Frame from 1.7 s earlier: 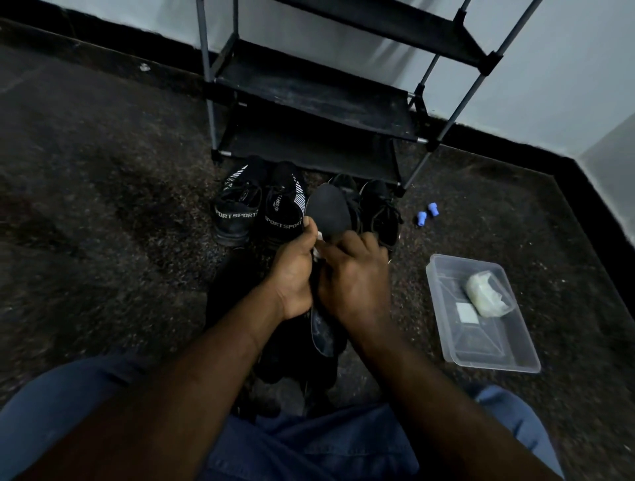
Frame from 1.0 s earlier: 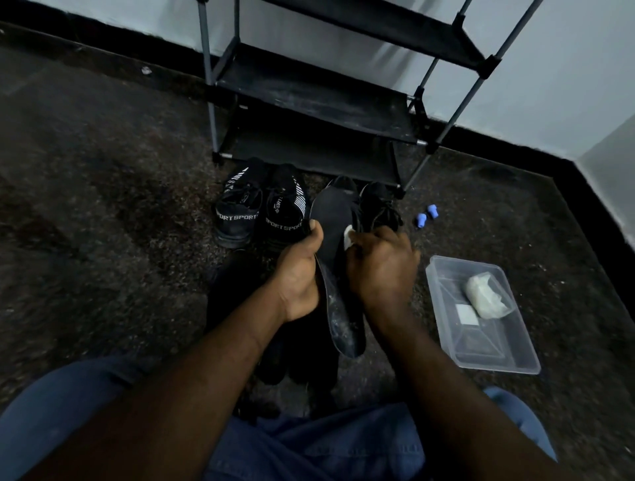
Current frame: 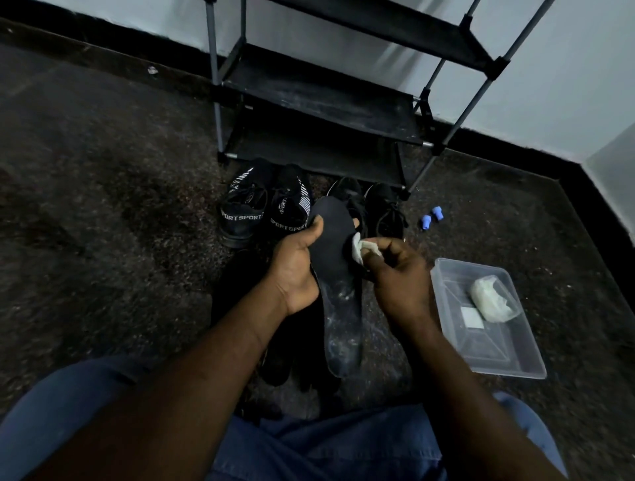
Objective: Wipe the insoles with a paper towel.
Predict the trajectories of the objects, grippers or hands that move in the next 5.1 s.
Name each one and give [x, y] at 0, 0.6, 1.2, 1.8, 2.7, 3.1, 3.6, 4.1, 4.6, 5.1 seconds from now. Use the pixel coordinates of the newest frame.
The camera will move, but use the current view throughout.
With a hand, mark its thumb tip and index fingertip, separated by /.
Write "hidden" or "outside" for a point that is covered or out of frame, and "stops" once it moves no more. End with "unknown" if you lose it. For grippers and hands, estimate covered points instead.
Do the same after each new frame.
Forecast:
black insole: [338, 284] [352, 296] [354, 302] [357, 305] [349, 278] [336, 267] [330, 268] [327, 265] [327, 262] [317, 262]
small white paper towel: [363, 249] [354, 236] [351, 227] [363, 234] [372, 268] [365, 254] [314, 283] [320, 250] [313, 267] [300, 282]
left hand: [323, 221]/[350, 230] [336, 266]/[354, 239] [340, 280]/[365, 234] [341, 285]/[367, 235] [350, 236]/[370, 249] [326, 215]/[365, 240] [310, 213]/[356, 238] [301, 209]/[353, 234] [295, 208]/[355, 237] [291, 199]/[349, 226]
right hand: [365, 250]/[362, 244] [365, 239]/[359, 225] [361, 232]/[355, 220] [370, 235]/[365, 228] [367, 274]/[366, 269] [370, 255]/[370, 249] [318, 298]/[311, 281] [325, 252]/[318, 247] [321, 276]/[309, 258] [305, 284]/[295, 277]

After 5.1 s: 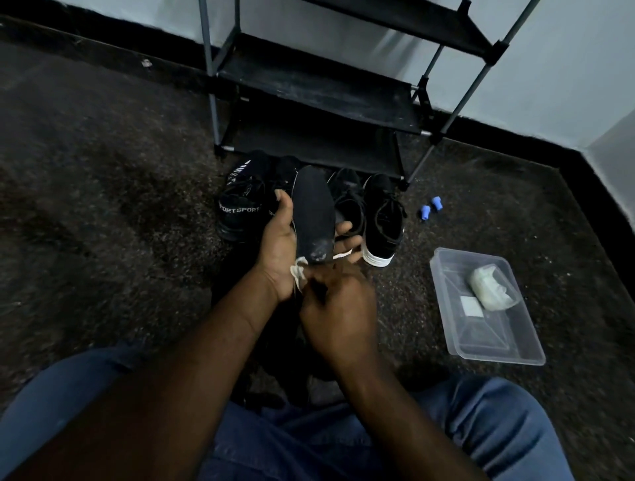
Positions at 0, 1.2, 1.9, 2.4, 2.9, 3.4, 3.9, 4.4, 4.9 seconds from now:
black insole: [316, 252] [318, 242] [318, 241] [321, 231] [318, 242] [322, 254] [318, 247] [321, 231] [330, 232]
small white paper towel: [299, 272] [299, 235] [299, 235] [305, 257] [300, 273] [369, 239] [348, 266] [355, 261] [336, 242]
left hand: [288, 189]/[347, 215] [292, 196]/[366, 236] [291, 198]/[347, 213] [294, 196]/[362, 221] [286, 190]/[347, 205] [312, 195]/[349, 219] [298, 190]/[340, 208] [324, 204]/[351, 223] [320, 208]/[358, 231]
right hand: [304, 274]/[294, 267] [312, 243]/[294, 229] [312, 245]/[296, 234] [314, 256]/[300, 243] [303, 277]/[297, 267] [375, 243]/[367, 232] [346, 269]/[337, 263] [363, 258]/[362, 251] [347, 243]/[341, 235]

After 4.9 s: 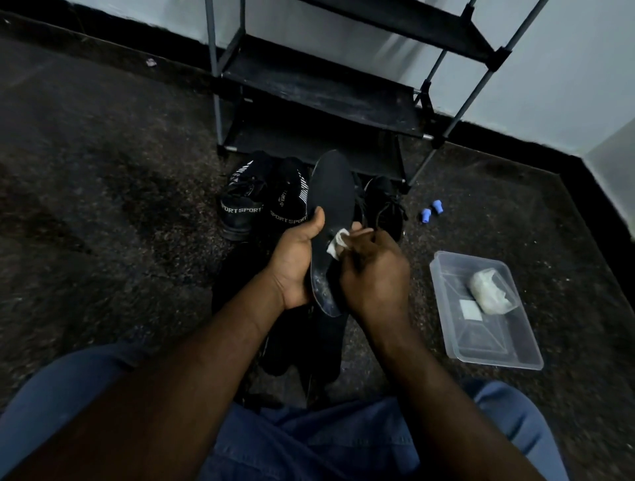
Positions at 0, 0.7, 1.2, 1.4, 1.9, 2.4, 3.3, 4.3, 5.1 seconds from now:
black insole: [331, 233] [335, 243] [336, 244] [330, 246] [331, 243] [332, 248] [337, 246] stops
small white paper towel: [337, 243] [345, 240] [346, 236] [324, 253] [327, 243] [327, 240] [344, 238] [350, 236] [336, 245]
right hand: [348, 245]/[343, 237] [350, 249]/[346, 239] [353, 240]/[348, 231] [332, 262]/[323, 250] [334, 247]/[327, 235] [332, 243]/[327, 235] [352, 247]/[345, 237] [354, 238]/[349, 237] [345, 254]/[341, 245]

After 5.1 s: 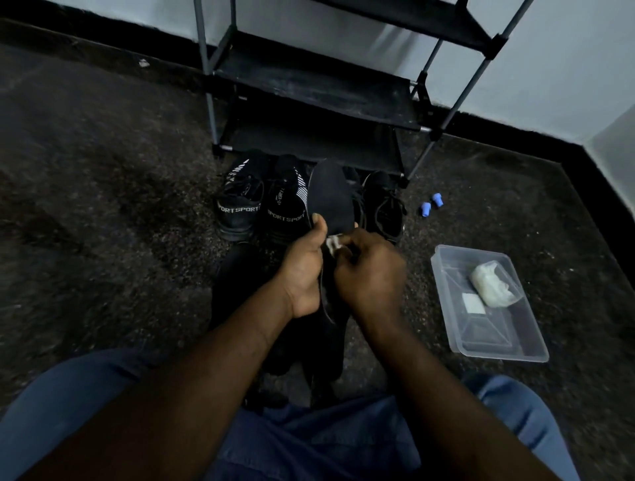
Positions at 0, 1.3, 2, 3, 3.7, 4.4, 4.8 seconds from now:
black insole: [333, 241] [340, 256] [337, 257] [340, 256] [357, 260] [332, 260] [331, 279]
small white paper towel: [333, 242] [403, 231] [336, 285] [348, 288] [376, 272] [394, 258] [353, 224]
left hand: [318, 212]/[359, 233] [347, 260]/[365, 243] [331, 228]/[362, 237] [351, 249]/[368, 245] [360, 287]/[375, 262] [334, 253]/[359, 226] [343, 269]/[361, 261]
right hand: [343, 251]/[339, 242] [412, 226]/[411, 221] [350, 297]/[335, 284] [349, 276]/[358, 275] [375, 254]/[381, 248] [395, 237]/[400, 235] [365, 225]/[353, 214]

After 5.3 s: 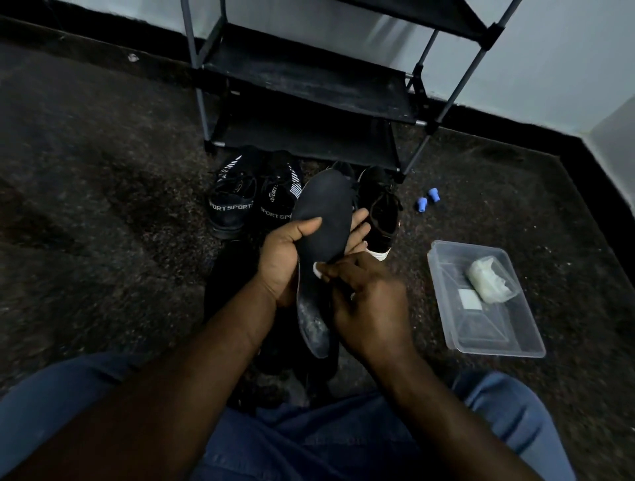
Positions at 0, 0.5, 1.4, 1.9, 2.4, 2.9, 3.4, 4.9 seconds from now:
black insole: [321, 262] [325, 276] [319, 253] [322, 250] [322, 231] [330, 230] [332, 232] [312, 234]
small white paper towel: [319, 270] [344, 220] [371, 288] [354, 302] [368, 290] [380, 250] [345, 248] [290, 286]
left hand: [318, 232]/[351, 226] [334, 234]/[358, 227] [320, 230]/[354, 212] [321, 213]/[348, 211] [323, 216]/[354, 219] [339, 243]/[364, 230] [332, 219]/[369, 234] [297, 198]/[337, 214]
right hand: [332, 278]/[320, 266] [356, 219]/[345, 211] [399, 271]/[396, 262] [344, 272]/[336, 274] [376, 265]/[378, 258] [391, 237]/[383, 227] [358, 253]/[352, 244] [300, 290]/[291, 279]

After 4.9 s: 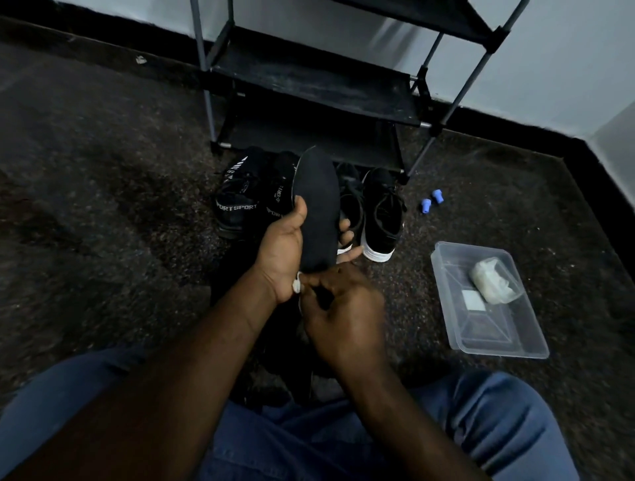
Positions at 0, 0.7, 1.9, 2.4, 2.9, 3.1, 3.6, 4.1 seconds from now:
black insole: [319, 234] [323, 235] [334, 207] [319, 212] [317, 221] [313, 220] [307, 220] [307, 217]
small white paper towel: [298, 285] [306, 261] [349, 268] [299, 270] [302, 264] [297, 281] [293, 279] [294, 275]
left hand: [305, 198]/[344, 214] [309, 200]/[349, 221] [336, 214]/[366, 226] [314, 197]/[346, 215] [310, 199]/[349, 221] [301, 196]/[342, 218] [292, 194]/[336, 210] [293, 194]/[333, 211]
right hand: [308, 289]/[299, 278] [316, 263]/[304, 255] [354, 255]/[348, 250] [309, 273]/[299, 259] [312, 267]/[304, 257] [310, 283]/[301, 273] [305, 280]/[296, 270] [306, 276]/[297, 266]

